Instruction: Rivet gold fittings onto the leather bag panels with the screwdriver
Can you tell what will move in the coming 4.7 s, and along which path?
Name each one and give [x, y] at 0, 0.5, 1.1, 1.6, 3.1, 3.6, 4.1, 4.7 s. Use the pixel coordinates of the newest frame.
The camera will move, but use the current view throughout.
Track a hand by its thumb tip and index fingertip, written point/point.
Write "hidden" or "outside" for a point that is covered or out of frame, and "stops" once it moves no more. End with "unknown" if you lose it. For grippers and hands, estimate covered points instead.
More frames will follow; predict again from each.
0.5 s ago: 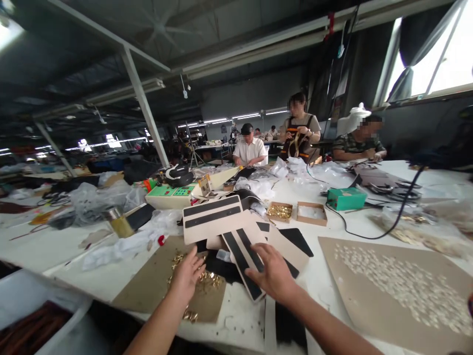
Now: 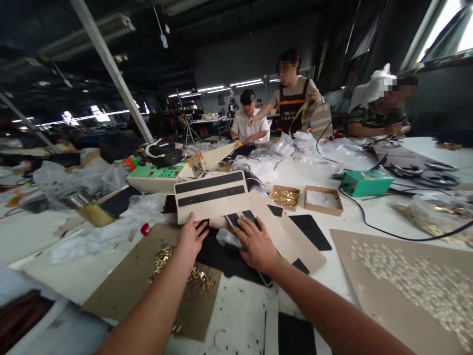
beige leather panel with two black stripes: [212, 196] [217, 193] [168, 215] hidden outside outside outside outside
beige leather panel with two black stripes: [256, 235] [264, 230] [271, 241] [272, 237] stops
small gold fitting: hidden hidden hidden hidden [213, 304] [305, 337] [287, 326] [284, 332]
left hand: [194, 214]/[198, 214] [197, 204]/[198, 207] [141, 190]/[156, 183] outside outside outside outside outside
right hand: [241, 250]/[233, 228] [250, 247]/[245, 229] [264, 255]/[267, 227] outside [213, 313]/[222, 304] [307, 348]/[310, 341] [298, 333]/[294, 338] [296, 342]/[288, 343]

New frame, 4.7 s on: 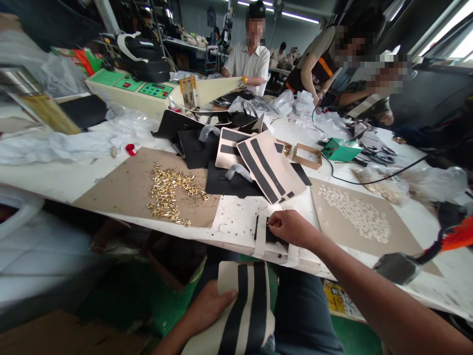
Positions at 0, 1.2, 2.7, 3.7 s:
beige leather panel with two black stripes: [241, 313] [242, 307] [255, 330] [253, 325]
left hand: [239, 290]/[244, 289] [240, 289]/[245, 288] [256, 319]/[259, 311] [253, 314]/[258, 306]
right hand: [275, 227]/[269, 228] [271, 227]/[267, 228] [233, 211]/[248, 219] [231, 208]/[245, 219]

